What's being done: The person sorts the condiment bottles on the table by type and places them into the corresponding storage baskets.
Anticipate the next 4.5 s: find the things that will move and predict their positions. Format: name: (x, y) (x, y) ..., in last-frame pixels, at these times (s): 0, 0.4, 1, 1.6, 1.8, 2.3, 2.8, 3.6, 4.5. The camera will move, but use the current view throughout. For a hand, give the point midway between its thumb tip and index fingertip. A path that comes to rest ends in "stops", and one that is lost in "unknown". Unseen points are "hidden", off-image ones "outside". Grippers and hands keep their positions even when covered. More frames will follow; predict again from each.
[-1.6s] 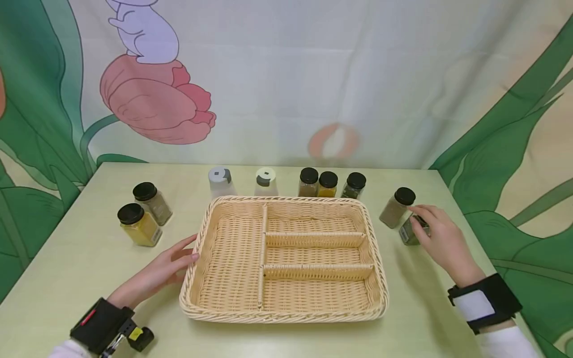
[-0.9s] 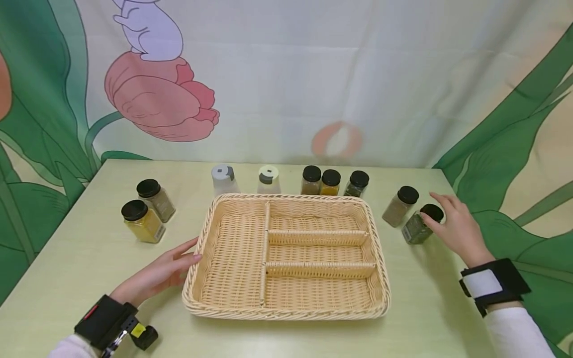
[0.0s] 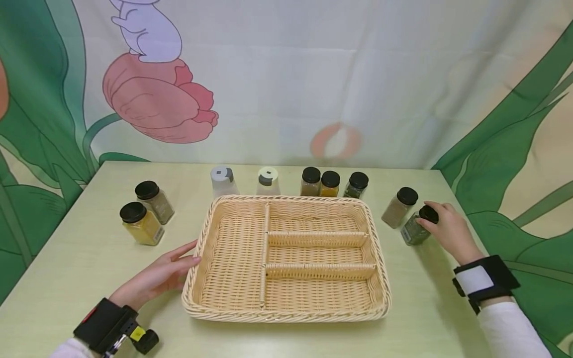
green herb jar with black lid: (419, 226) (418, 225) (408, 216) (391, 202) (380, 199) (345, 194) (313, 200) (287, 214) (279, 218)
right hand: (400, 207) (398, 207) (387, 199) (370, 188) (360, 185) (328, 183) (298, 192) (275, 204) (268, 211)

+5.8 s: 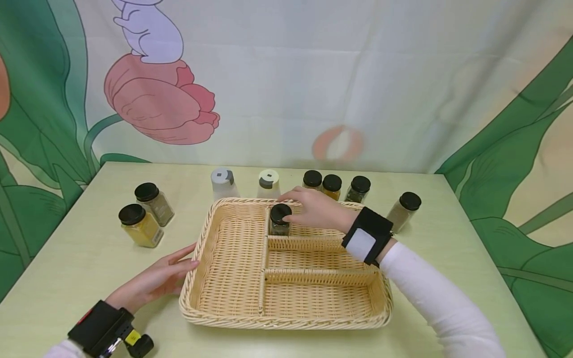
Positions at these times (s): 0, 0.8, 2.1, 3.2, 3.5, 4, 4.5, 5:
brown spice jar with black lid: (404, 211) (404, 211) (399, 213) (398, 215) (398, 216) (397, 214) (394, 204) (381, 201)
right hand: (276, 207) (336, 184) (381, 195) (381, 198) (381, 198) (380, 196) (376, 188) (365, 184)

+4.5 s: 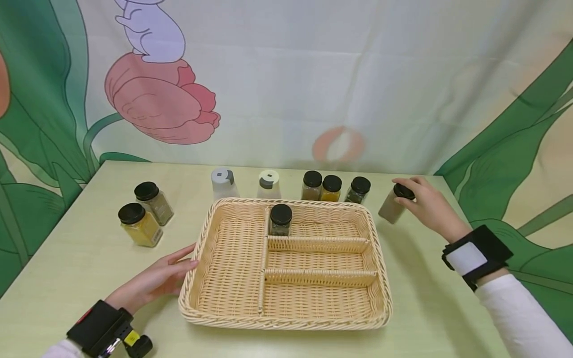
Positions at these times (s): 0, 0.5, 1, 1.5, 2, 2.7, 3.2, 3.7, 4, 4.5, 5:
brown spice jar with black lid: (396, 203) (383, 200) (365, 203) (344, 210) (319, 219) (296, 233) (286, 242) (280, 248) (279, 250) stops
right hand: (376, 189) (365, 185) (348, 188) (328, 198) (305, 208) (283, 223) (274, 230) (270, 237) (268, 241) (265, 244) (264, 245)

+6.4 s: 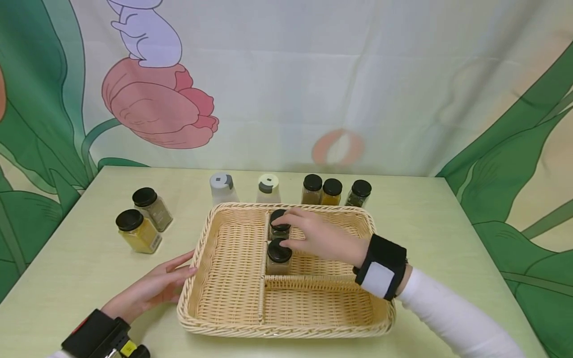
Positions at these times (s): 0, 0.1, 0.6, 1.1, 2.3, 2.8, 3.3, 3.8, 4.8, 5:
right hand: (273, 228) (280, 218) (311, 189) (327, 182) (338, 187) (338, 187) (341, 183) (345, 175) (338, 175) (333, 179)

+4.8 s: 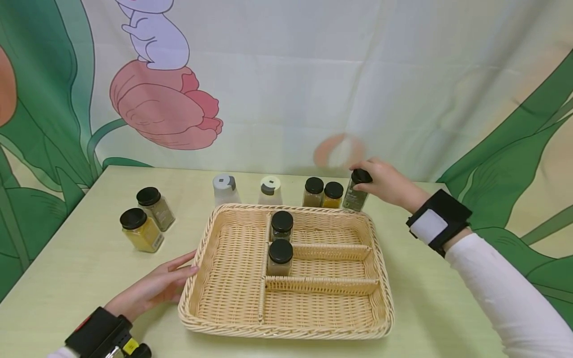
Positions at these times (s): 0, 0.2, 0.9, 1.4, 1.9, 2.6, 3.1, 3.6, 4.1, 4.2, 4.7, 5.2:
green herb jar with black lid: (356, 190) (352, 193) (328, 205) (316, 213) (309, 222) (304, 227) stops
right hand: (339, 178) (334, 181) (312, 193) (301, 203) (294, 211) (289, 217) stops

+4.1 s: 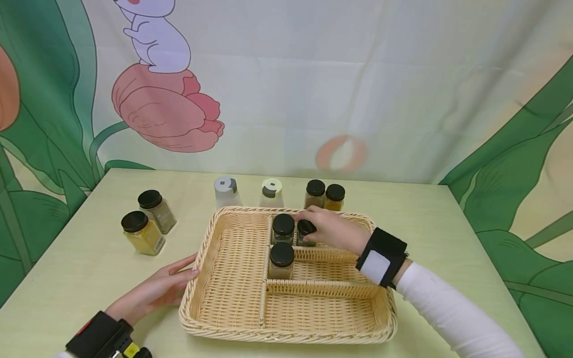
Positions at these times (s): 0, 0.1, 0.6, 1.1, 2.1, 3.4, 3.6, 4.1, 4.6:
right hand: (291, 225) (291, 226) (292, 226) (290, 224) (305, 196) (318, 188) (317, 189) stops

